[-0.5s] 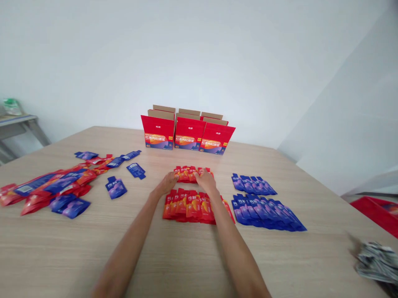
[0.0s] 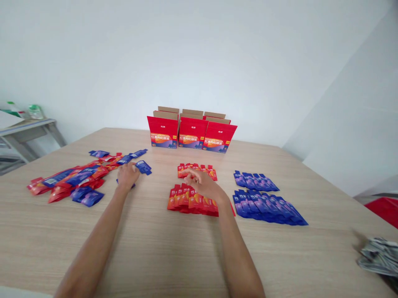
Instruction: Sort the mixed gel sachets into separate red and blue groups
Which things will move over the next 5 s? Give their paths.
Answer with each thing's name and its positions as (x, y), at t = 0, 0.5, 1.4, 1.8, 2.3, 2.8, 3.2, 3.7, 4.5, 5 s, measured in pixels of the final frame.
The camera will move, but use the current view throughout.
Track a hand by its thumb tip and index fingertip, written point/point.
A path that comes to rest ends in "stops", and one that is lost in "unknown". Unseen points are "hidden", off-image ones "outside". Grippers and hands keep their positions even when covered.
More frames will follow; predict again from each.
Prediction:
red gel sachet: hidden hidden (128, 163) (189, 165) (210, 167) (204, 171) stops
left hand: (139, 170)/(136, 165) (110, 172)/(104, 168) (132, 171)/(129, 163) (186, 179)/(188, 169) (191, 180)/(192, 174) (186, 179)/(188, 175) (186, 178)/(188, 174) (185, 177)/(187, 174) (114, 172)/(101, 170) unknown
right hand: (184, 178)/(180, 175) (177, 182)/(171, 181) (167, 180)/(162, 180) (185, 167)/(185, 176) (211, 163)/(209, 165) (202, 168)/(206, 168) (204, 170)/(207, 169) (205, 170)/(209, 170) (219, 166)/(218, 165) (229, 167)/(227, 165)

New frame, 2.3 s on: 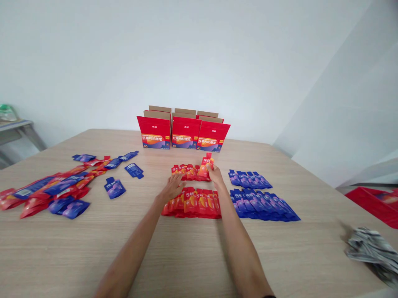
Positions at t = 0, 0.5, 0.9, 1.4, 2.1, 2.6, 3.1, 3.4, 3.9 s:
red gel sachet: (205, 168) (199, 172) stops
blue gel sachet: hidden hidden hidden hidden hidden hidden (107, 162) (166, 170) (178, 169)
left hand: (185, 182)/(186, 175) (180, 181)/(182, 177) (180, 180)/(181, 176) (179, 179)/(181, 176) (100, 178)/(84, 177) unknown
right hand: (205, 163)/(203, 166) (197, 169)/(200, 168) (198, 170)/(201, 169) (199, 171)/(203, 171) (213, 166)/(212, 165) (224, 167)/(221, 165) (204, 165)/(201, 166) (173, 174)/(171, 174) (174, 175)/(173, 177)

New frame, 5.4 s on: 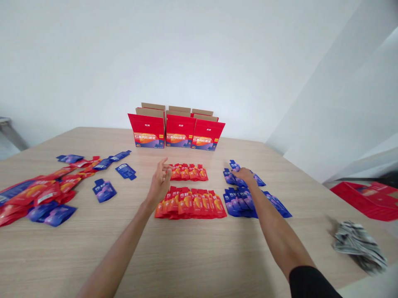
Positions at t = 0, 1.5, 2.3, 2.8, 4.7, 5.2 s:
blue gel sachet: (104, 191) (104, 191) (139, 190) (190, 207) (243, 179) (243, 179)
blue gel sachet: (60, 215) (60, 215) (60, 215) (60, 215) (60, 215) (50, 210)
left hand: (171, 168)/(168, 159) (80, 190)/(72, 189) (137, 187)/(134, 191) (190, 211)/(188, 207) (130, 193)/(133, 199) (71, 208)/(48, 208)
right hand: (232, 171)/(238, 172) (210, 190)/(211, 179) (177, 225)/(179, 207) (188, 218)/(190, 202) (241, 186)/(242, 180) (241, 217)/(241, 209)

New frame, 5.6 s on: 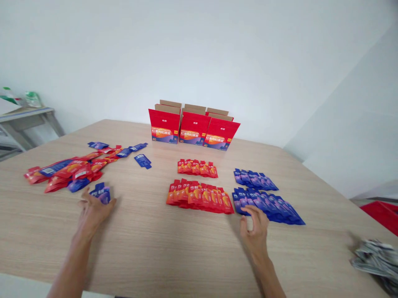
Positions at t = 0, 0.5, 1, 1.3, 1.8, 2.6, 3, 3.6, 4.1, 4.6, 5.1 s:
blue gel sachet: (101, 195) (200, 217) (229, 238) (273, 203) (263, 179) stops
left hand: (116, 196)/(87, 188) (201, 229)/(191, 202) unknown
right hand: (244, 215)/(241, 210) (212, 235)/(211, 216) (222, 249)/(231, 224) (264, 205)/(278, 196) (264, 179)/(266, 179) (247, 174)/(248, 171) (241, 179)/(239, 177) (241, 179)/(236, 175) (233, 234)/(226, 231) (235, 235)/(227, 236) (237, 234)/(229, 236)

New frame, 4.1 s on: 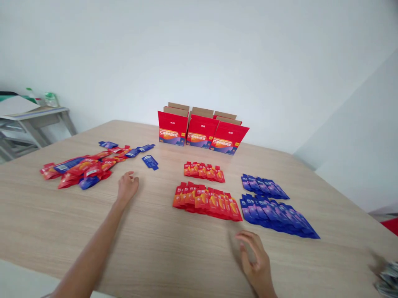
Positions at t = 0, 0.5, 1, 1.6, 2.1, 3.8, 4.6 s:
blue gel sachet: (150, 161) (150, 161) (154, 161) (224, 236) (235, 235) (266, 184) hidden
left hand: (135, 178)/(133, 172) (159, 166)/(158, 162) (153, 166)/(155, 166) (221, 233)/(229, 225) (220, 237)/(227, 219) (224, 242)/(230, 223) (140, 184)/(142, 187)
right hand: (242, 245)/(235, 241) (245, 246)/(236, 246) (246, 244)/(238, 246) (219, 247)/(228, 226) (230, 242)/(235, 224) (252, 182)/(257, 182) (235, 183)/(238, 173)

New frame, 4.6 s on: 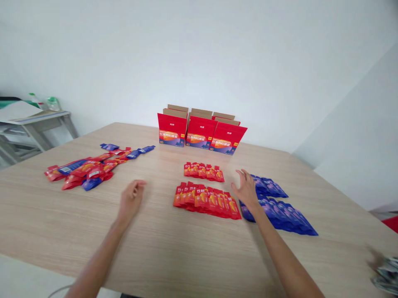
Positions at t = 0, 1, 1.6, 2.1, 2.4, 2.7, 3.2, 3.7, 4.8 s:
blue gel sachet: (92, 183) hidden (194, 227) (239, 229) (279, 185) (271, 182) stops
right hand: (233, 182)/(236, 171) (221, 215)/(219, 205) (192, 241)/(201, 217) (232, 232)/(235, 214) (276, 187)/(274, 184) (267, 178)/(271, 178) unknown

